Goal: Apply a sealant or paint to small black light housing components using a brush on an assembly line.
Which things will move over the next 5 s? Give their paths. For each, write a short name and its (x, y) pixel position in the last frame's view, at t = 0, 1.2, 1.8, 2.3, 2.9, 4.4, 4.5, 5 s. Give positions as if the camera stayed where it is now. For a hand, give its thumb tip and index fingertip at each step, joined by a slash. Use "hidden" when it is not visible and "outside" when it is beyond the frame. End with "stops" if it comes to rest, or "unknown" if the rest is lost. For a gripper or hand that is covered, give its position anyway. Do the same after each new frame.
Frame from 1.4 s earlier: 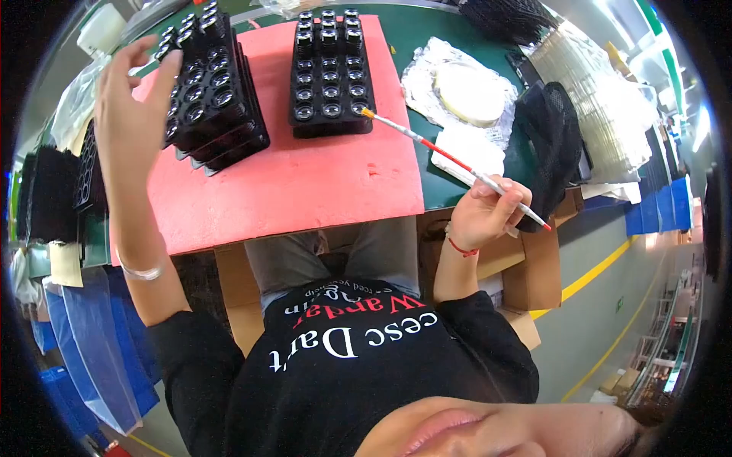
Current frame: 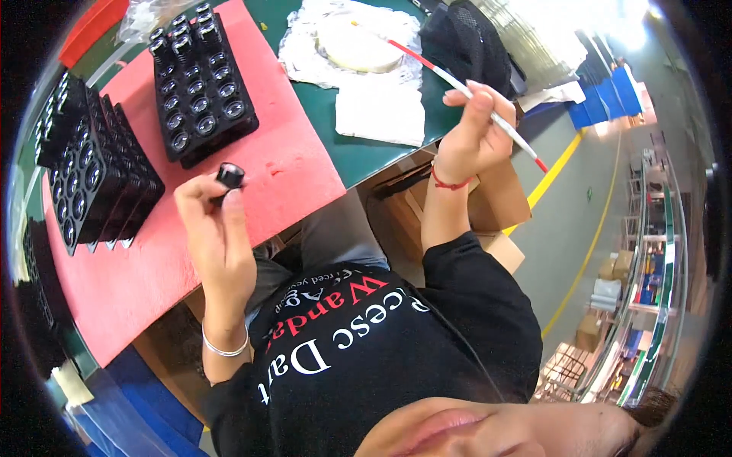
red and white paintbrush: (448, 79) (453, 75) (356, 139) (364, 129) (365, 106) (461, 83) (465, 77) (459, 77)
black cylindrical light housing: (230, 176) (190, 180) (186, 194) (195, 188) (32, 173) hidden hidden hidden
black cylindrical light housing: (183, 48) (183, 48) (183, 48) (183, 48) (183, 48) (187, 42) (183, 43) (220, 152)
left hand: (233, 196)/(223, 186) (192, 196)/(194, 163) (216, 195)/(215, 166) (205, 187)/(219, 162) (55, 149)/(41, 136) (204, 53)/(198, 42) (200, 52)/(191, 41) (236, 179)/(229, 163)
right hand: (489, 97)/(476, 86) (533, 104)/(511, 98) (487, 137)/(449, 133) (479, 140)/(451, 132) (446, 131)/(421, 122) (507, 105)/(487, 95) (507, 96)/(491, 89) (472, 73)/(466, 75)

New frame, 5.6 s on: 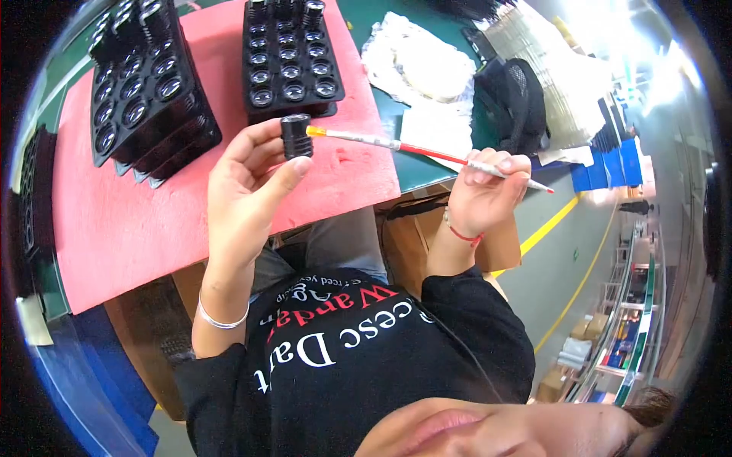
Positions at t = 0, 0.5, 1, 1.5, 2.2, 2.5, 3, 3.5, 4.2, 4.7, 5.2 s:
red and white paintbrush: (432, 153) (427, 147) (423, 154) (418, 157) (438, 130) (436, 128) (433, 130) (441, 128) (507, 137) (496, 123) (460, 139)
black cylindrical light housing: (296, 136) (294, 137) (292, 135) (289, 136) (202, 112) (105, 44) (123, 42) stops
black cylindrical light housing: (312, 14) (312, 14) (312, 14) (312, 14) (312, 14) (312, 14) (312, 14) (312, 14) (346, 47) (305, 147) (301, 136)
left hand: (300, 162)/(287, 124) (294, 163)/(289, 125) (292, 157)/(285, 123) (292, 161)/(286, 124) (210, 140)/(162, 86) (108, 56)/(96, 42) (123, 54)/(105, 55) (341, 105)/(331, 55) (363, 61)/(356, 47) (307, 164)/(301, 133) (300, 155)/(291, 128)
right hand: (530, 178)/(504, 170) (515, 172)/(492, 161) (513, 191)/(498, 177) (496, 186)/(487, 176) (493, 166)/(485, 154) (492, 164)/(484, 152) (489, 165)/(478, 153) (489, 169)/(484, 157) (535, 169)/(522, 159) (514, 131)/(506, 129) (543, 174)/(524, 166)

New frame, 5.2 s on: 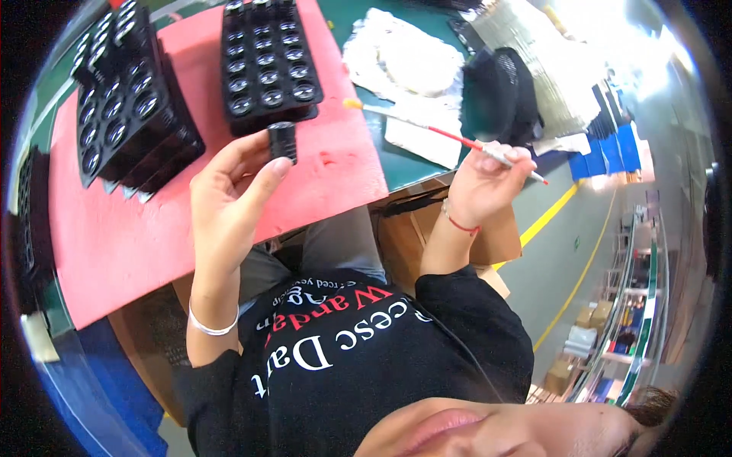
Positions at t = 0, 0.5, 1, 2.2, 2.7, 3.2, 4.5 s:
red and white paintbrush: (448, 135) (404, 146) (410, 149) (415, 137) (412, 133) (410, 137) (437, 127)
black cylindrical light housing: (282, 143) (279, 145) (273, 142) (219, 202) (77, 94) stops
black cylindrical light housing: (233, 15) (233, 15) (233, 15) (233, 15) (233, 15) (233, 15) (297, 154)
left hand: (281, 162)/(272, 135) (275, 163)/(272, 135) (268, 160)/(266, 132) (223, 222)/(184, 183) (78, 105)/(70, 97) unknown
right hand: (536, 166)/(516, 159) (502, 163)/(472, 155) (512, 172)/(481, 161) (498, 162)/(473, 152) (493, 161)/(466, 158) (486, 166)/(464, 156) (488, 168)/(470, 152)

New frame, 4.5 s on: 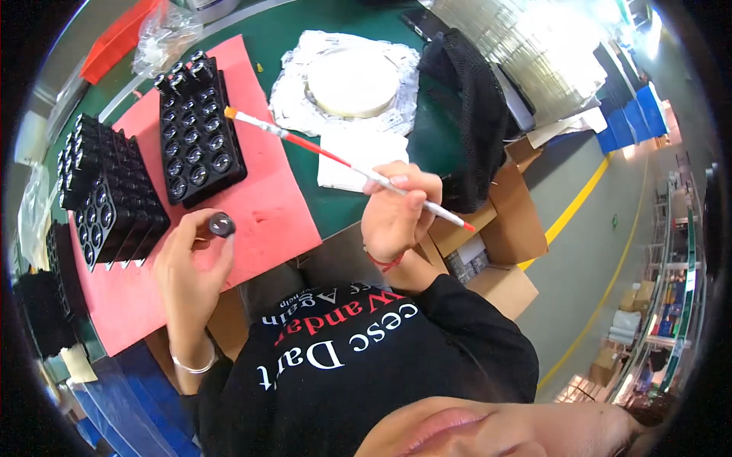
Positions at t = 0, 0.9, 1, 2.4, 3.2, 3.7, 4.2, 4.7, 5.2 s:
red and white paintbrush: (349, 165) (450, 111) (452, 112) (338, 189) (325, 181) (319, 195) (314, 203) (331, 187) (428, 145)
black cylindrical light housing: (221, 225) (213, 230) (214, 230) (197, 225) (177, 293) (85, 184) (79, 189) stops
black cylindrical light housing: (164, 85) (164, 85) (164, 85) (164, 85) (164, 85) (164, 85) (164, 85) (164, 85) (168, 151)
left hand: (223, 240)/(214, 217) (213, 252)/(203, 222) (213, 251)/(204, 222) (194, 243)/(196, 219) (182, 307)/(156, 270) (90, 192)/(76, 177) (79, 169)/(65, 191) (156, 94)/(180, 49) (135, 209)/(137, 182)
right hand: (424, 198)/(400, 181) (506, 126)/(480, 125) (519, 135)/(491, 131) (441, 193)/(404, 191) (416, 193)/(387, 190) (408, 200)/(378, 197) (396, 214)/(372, 201) (423, 209)/(393, 198) (481, 183)/(461, 167)

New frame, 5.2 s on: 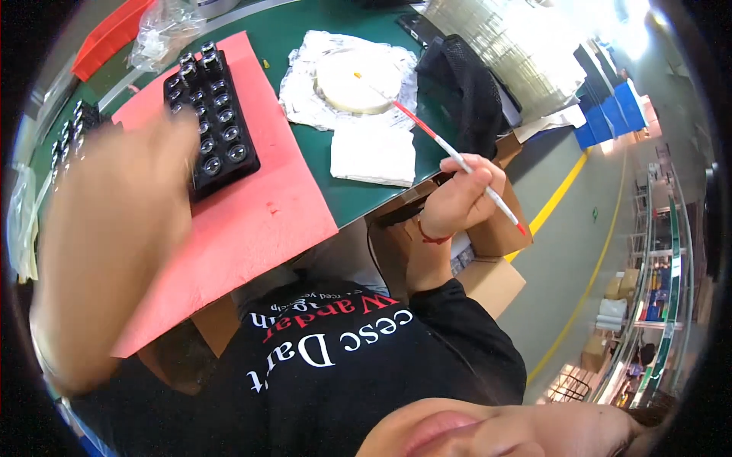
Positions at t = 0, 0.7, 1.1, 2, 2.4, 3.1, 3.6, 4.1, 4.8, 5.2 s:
red and white paintbrush: (443, 143) (449, 121) (429, 126) (347, 190) (337, 195) (349, 197) (336, 199) (348, 194) (336, 199) (335, 200)
black cylindrical light housing: (186, 137) (220, 266) (225, 231) (225, 227) (225, 225) (217, 226) (222, 229) (130, 281) (82, 176) (83, 176)
left hand: (166, 181)/(175, 152) (226, 273)/(213, 253) (230, 250)/(223, 231) unknown
right hand: (489, 175)/(470, 162) (498, 129)/(479, 128) (506, 155)/(484, 151) (438, 175)/(410, 179) (423, 182)/(398, 188) (442, 186)/(412, 185) (421, 179)/(397, 188) (431, 185)/(403, 193) (423, 197)/(398, 197) (426, 199)/(400, 195)

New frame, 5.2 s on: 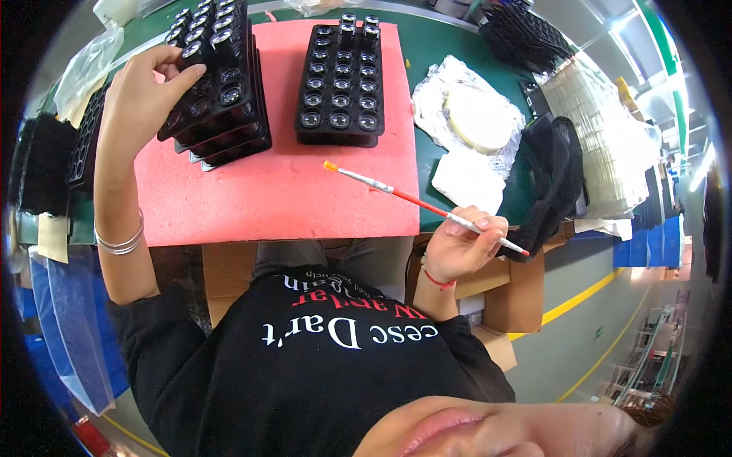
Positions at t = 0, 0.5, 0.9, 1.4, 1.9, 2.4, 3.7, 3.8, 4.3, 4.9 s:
red and white paintbrush: (428, 206) (431, 214) (482, 225) (536, 185) (527, 178) (534, 187) (416, 207) (418, 206) (426, 203) (426, 203)
black cylindrical light housing: (348, 19) (348, 19) (350, 21) (346, 236) (297, 190) (297, 195) (304, 187) (303, 188) (289, 194) (167, 76)
left hand: (196, 66)/(176, 66) (350, 24)/outside (345, 34)/(337, 21) (336, 231)/(353, 211) (296, 206)/(301, 172) (297, 214)/(298, 185) (297, 200)/(306, 179) (295, 201)/(306, 179) (287, 213)/(285, 181) (169, 86)/(163, 78)
right hand: (505, 237)/(483, 225) (505, 241)/(482, 233) (538, 265)/(522, 256) (559, 204)/(547, 197) (548, 184)/(535, 182) (558, 201)/(546, 198) (502, 222)/(477, 216) unknown

